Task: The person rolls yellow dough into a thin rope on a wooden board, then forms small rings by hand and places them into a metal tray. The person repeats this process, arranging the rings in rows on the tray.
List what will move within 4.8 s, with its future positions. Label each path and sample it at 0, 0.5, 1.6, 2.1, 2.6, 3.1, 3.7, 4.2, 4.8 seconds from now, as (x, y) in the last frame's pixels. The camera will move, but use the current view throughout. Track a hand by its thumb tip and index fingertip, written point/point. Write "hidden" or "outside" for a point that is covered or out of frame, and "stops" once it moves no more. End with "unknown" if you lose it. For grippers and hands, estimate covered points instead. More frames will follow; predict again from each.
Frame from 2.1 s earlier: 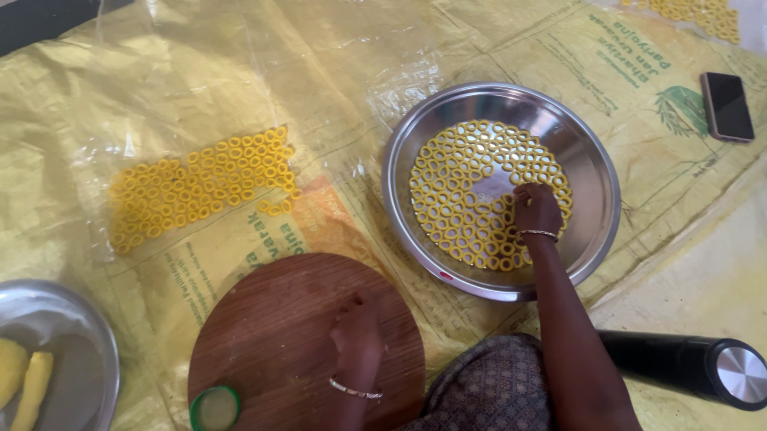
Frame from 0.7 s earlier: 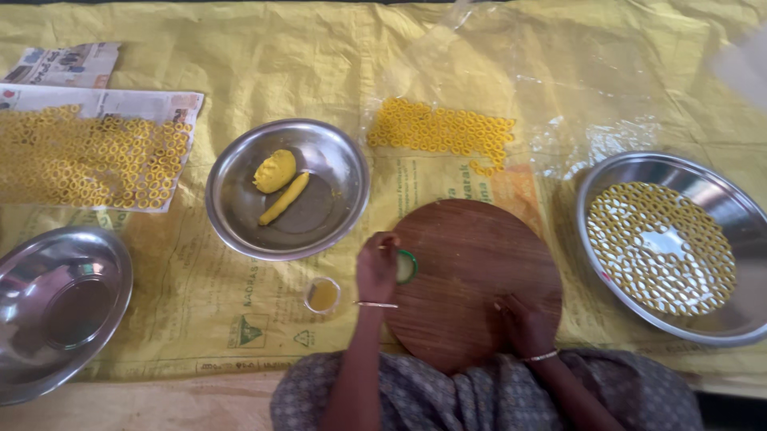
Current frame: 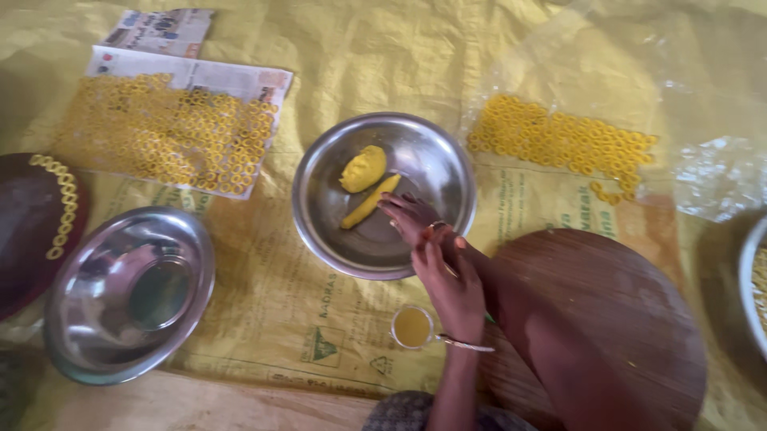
yellow dough log: (370, 202) (373, 228) (603, 329) (600, 334) (594, 297) (579, 356) (574, 284) (580, 349) (619, 313)
small green lid: hidden hidden (500, 289) (503, 301) (502, 304) (476, 289) (470, 281) stops
left hand: (460, 242)/(447, 227) (443, 237)/(432, 222) (516, 328)/(508, 287) (505, 330)/(502, 282) (505, 332)/(496, 279) (469, 304)/(470, 276) (465, 302)/(465, 265) (457, 305)/(459, 261) (462, 307)/(459, 263)
right hand: (393, 225)/(381, 204) (392, 222)/(376, 206) (567, 324)/(589, 290) (550, 331)/(559, 292) (544, 264)/(548, 231) (521, 379)/(526, 337) (509, 254)/(520, 226) (529, 341)/(515, 322) (585, 338)/(617, 306)

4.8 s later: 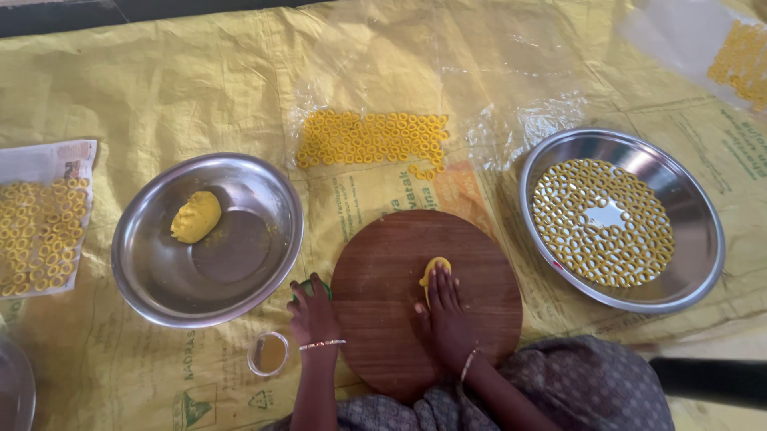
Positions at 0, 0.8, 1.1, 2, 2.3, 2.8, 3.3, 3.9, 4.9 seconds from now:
yellow dough log: (436, 273) (436, 261) (432, 282) (443, 293) (442, 289) (440, 280) (408, 236) (430, 273) (433, 293)
left hand: (327, 313)/(311, 274) (329, 313)/(309, 278) (340, 303)/(322, 275) (359, 319)/(328, 279) (358, 320)/(328, 278) (358, 316)/(328, 278) (354, 312)/(327, 280) (482, 404)/(476, 388) (414, 299)/(398, 284)
right hand: (420, 303)/(435, 268) (424, 272)/(431, 250) (416, 289)/(428, 262) (434, 313)/(435, 292) (383, 242)/(384, 216) (426, 336)/(421, 289) (369, 214)/(369, 186) (416, 295)/(412, 263) (412, 178)/(410, 161)

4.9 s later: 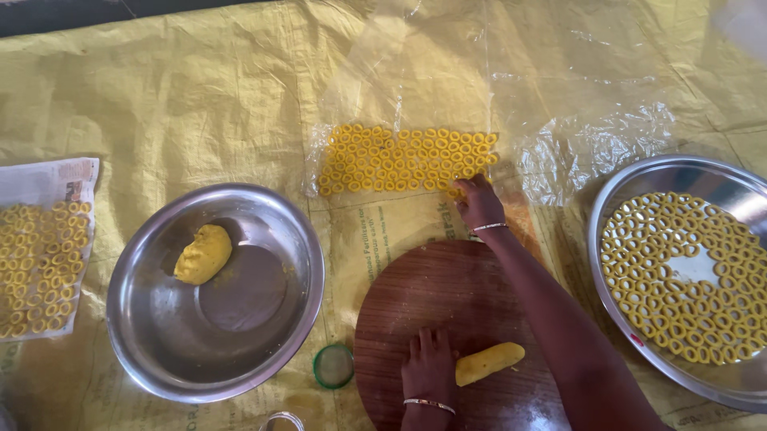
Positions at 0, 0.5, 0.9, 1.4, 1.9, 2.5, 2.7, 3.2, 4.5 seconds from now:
clear plastic sheet with dough rings: (477, 110) (477, 110) (477, 110) (477, 110) (477, 110) (477, 110) (477, 110) (473, 117) (453, 147)
right hand: (457, 203)/(455, 184) (463, 187)/(452, 174) (510, 150)/(505, 156) (445, 203)/(442, 190) (438, 191)/(435, 187) (439, 193)/(435, 188) (403, 203)/(398, 194) (369, 204)/(367, 201) (441, 200)/(443, 197)

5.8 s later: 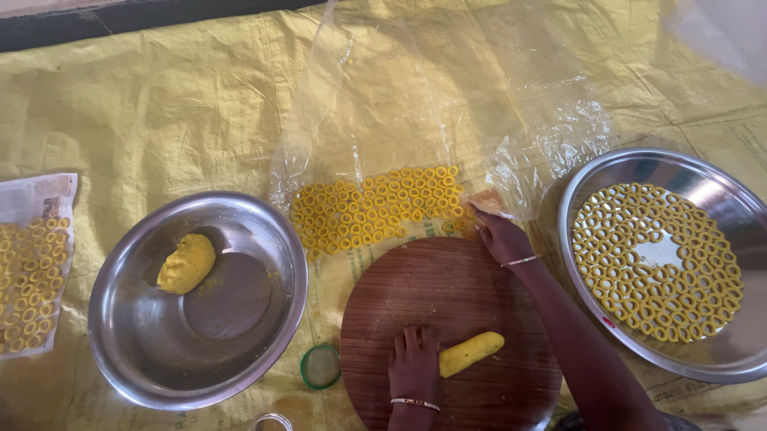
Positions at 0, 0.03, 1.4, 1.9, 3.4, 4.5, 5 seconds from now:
right hand: (478, 228)/(473, 205) (478, 228)/(471, 204) (469, 211)/(460, 203) (455, 230)/(454, 219) (449, 199)/(440, 180) (419, 209)/(422, 204) (406, 223)/(408, 214)

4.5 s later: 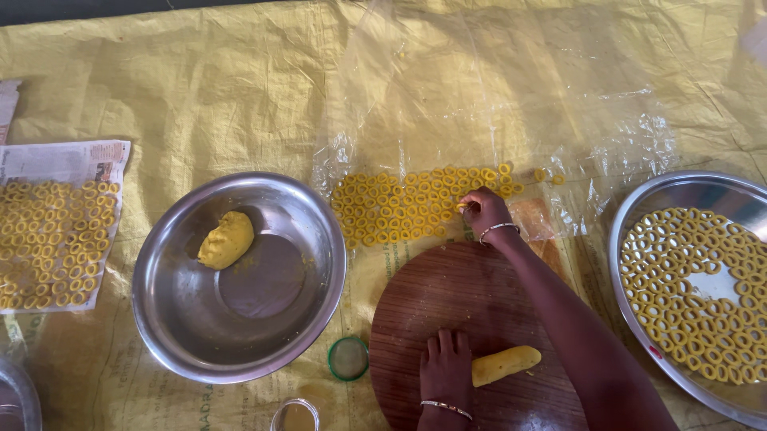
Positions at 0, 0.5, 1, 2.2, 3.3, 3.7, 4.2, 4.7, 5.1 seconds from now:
right hand: (460, 209)/(463, 204) (444, 222)/(447, 213) (455, 238)/(439, 237) (519, 205)/(514, 197) (492, 221)/(497, 219) (542, 202)/(538, 192) (505, 202)/(503, 187) (519, 200)/(513, 189) (523, 202)/(514, 190)

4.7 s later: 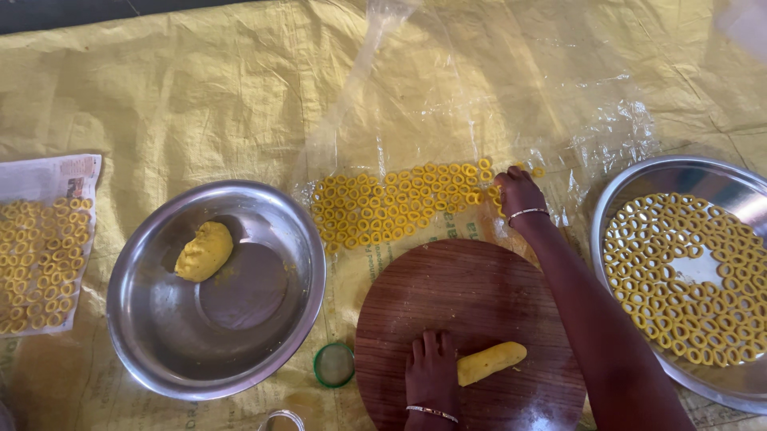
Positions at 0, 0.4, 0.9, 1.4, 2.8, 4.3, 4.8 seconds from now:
yellow dough log: (490, 362) (490, 362) (490, 362) (490, 362) (490, 362) (479, 293) (510, 391)
left hand: (454, 353)/(440, 335) (449, 359)/(440, 337) (446, 363)/(440, 338) (451, 358)/(442, 336) (455, 357)/(443, 336) (421, 348)/(410, 333) (431, 358)/(414, 342)
right hand: (505, 195)/(499, 185) (509, 196)/(500, 185) (477, 208)/(477, 190) (521, 168)/(518, 163) (483, 184)/(472, 171) (431, 261)/(436, 225) outside/(489, 404)

